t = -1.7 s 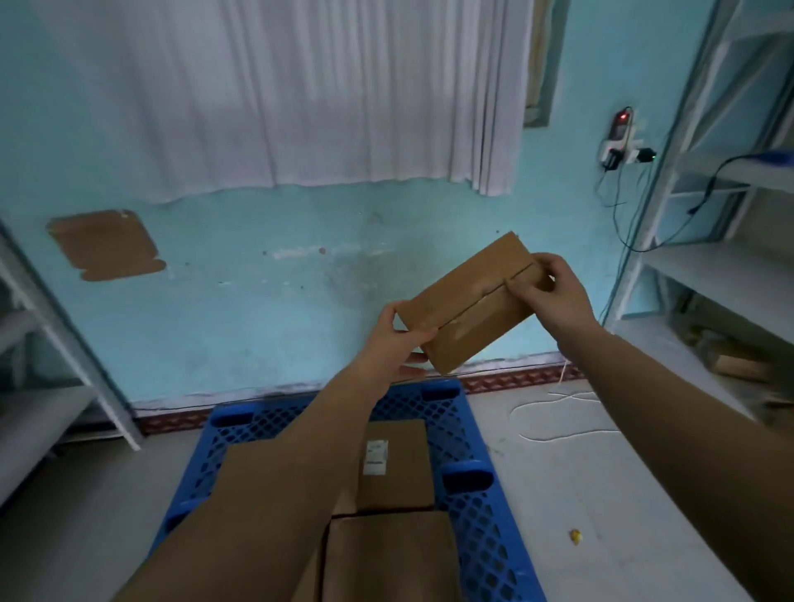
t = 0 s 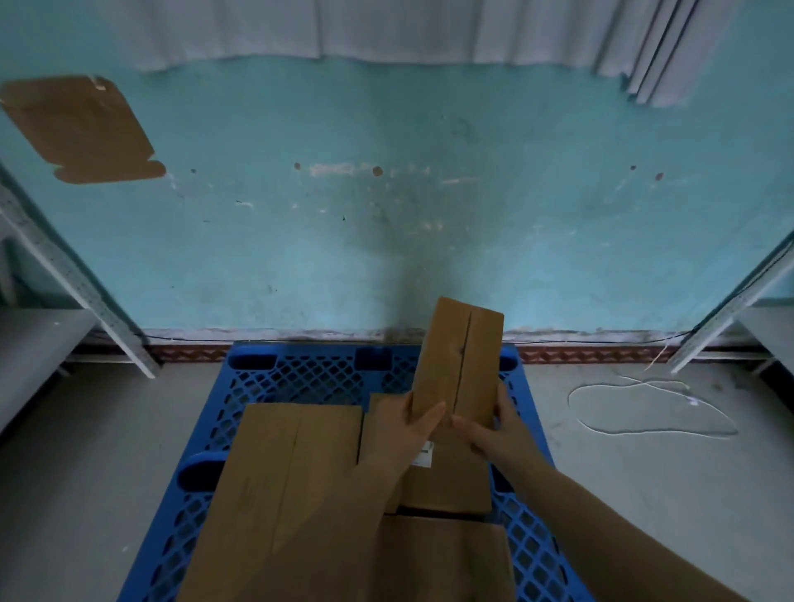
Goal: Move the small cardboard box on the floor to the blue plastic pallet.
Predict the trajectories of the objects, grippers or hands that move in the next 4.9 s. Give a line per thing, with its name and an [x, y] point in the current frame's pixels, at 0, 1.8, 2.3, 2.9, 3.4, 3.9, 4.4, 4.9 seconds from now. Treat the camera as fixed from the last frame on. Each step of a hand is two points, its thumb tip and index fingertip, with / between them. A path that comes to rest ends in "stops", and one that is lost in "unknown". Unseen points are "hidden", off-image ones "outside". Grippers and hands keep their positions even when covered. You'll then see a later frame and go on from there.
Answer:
small narrow cardboard box: [458, 364] [422, 468] stops
left hand: [441, 403]/[439, 406] [412, 397]/[389, 376] [634, 441]/[615, 370] outside outside outside outside outside
right hand: [445, 416]/[478, 369] [493, 400]/[515, 376] outside unknown

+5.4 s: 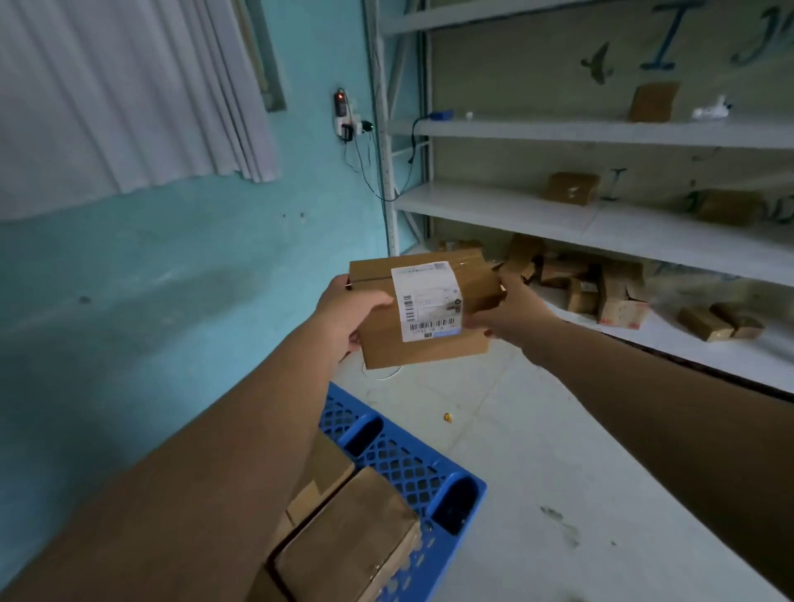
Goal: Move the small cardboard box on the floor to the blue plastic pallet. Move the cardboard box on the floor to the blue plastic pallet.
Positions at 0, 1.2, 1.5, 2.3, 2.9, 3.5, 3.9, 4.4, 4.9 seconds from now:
small cardboard box with white label: [422, 307] [282, 308] [305, 350] [316, 456] stops
left hand: [389, 297]/[375, 279] [250, 306]/[246, 289] [282, 338]/[282, 326] [303, 445]/[292, 438] [251, 381]/[237, 389] [343, 315]/[336, 308] [627, 374]/[607, 348] outside outside
right hand: [460, 323]/[477, 282] [298, 300]/[320, 293] [319, 356]/[339, 351] [329, 460]/[346, 458] [285, 352]/[297, 351] [392, 281]/[409, 287] [740, 383]/[742, 387] outside outside

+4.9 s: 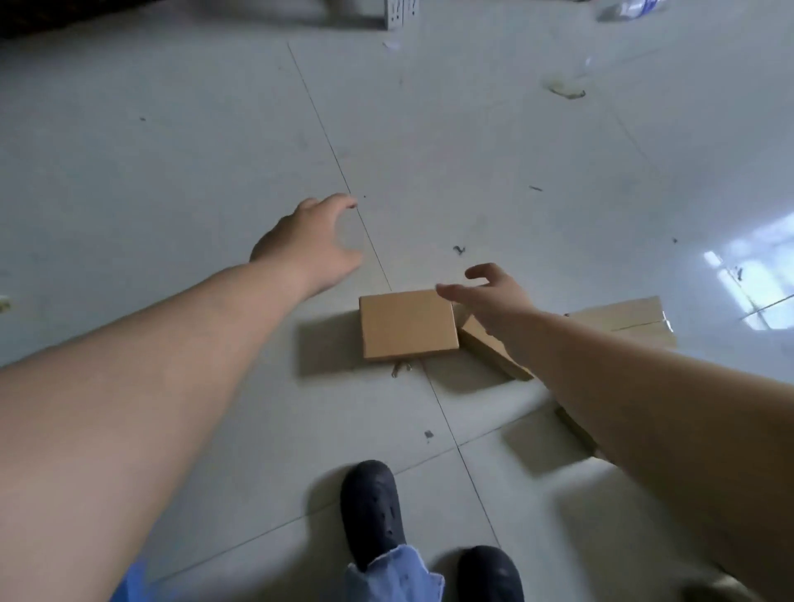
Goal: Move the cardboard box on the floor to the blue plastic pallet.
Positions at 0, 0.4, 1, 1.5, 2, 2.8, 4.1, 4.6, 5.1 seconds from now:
plain flat cardboard box: [408, 324] [406, 324] [369, 143] hidden hidden hidden outside outside outside
left hand: [354, 250]/[354, 197] [384, 330]/[363, 307] [318, 158]/[302, 154] unknown
right hand: [434, 282]/[460, 273] [427, 335]/[452, 331] [414, 136]/[437, 139] unknown

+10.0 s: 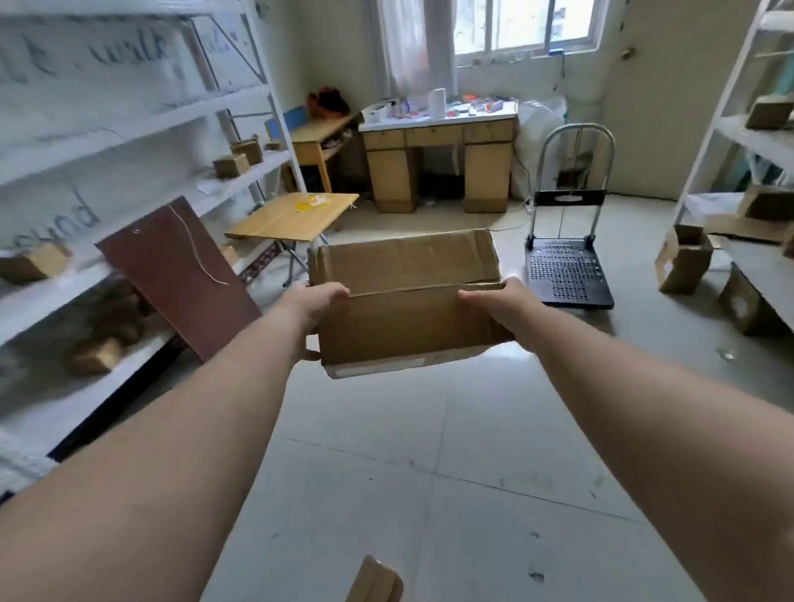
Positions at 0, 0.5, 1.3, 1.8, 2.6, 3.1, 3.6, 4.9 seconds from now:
larger YiZAN cardboard box: [409, 302] outside hidden hidden hidden hidden hidden hidden
right hand: [454, 288]/[484, 287] outside/[15, 291] unknown

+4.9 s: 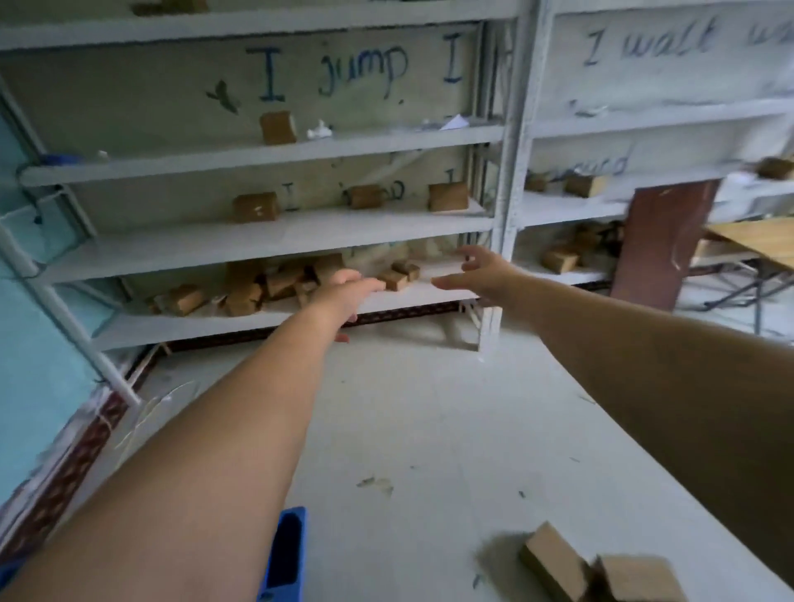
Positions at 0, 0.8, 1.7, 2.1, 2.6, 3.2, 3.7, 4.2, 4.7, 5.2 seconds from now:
small cardboard box with clear tape: [639, 581] [639, 581] [649, 586] [680, 563] outside hidden outside outside [245, 547] outside
left hand: [382, 279]/[364, 272] [717, 447]/[697, 433] [631, 576]/[618, 552] [682, 553]/[670, 542] outside unknown
right hand: [430, 279]/[452, 251] [758, 468]/outside [634, 580]/outside [688, 553]/[698, 571] outside unknown

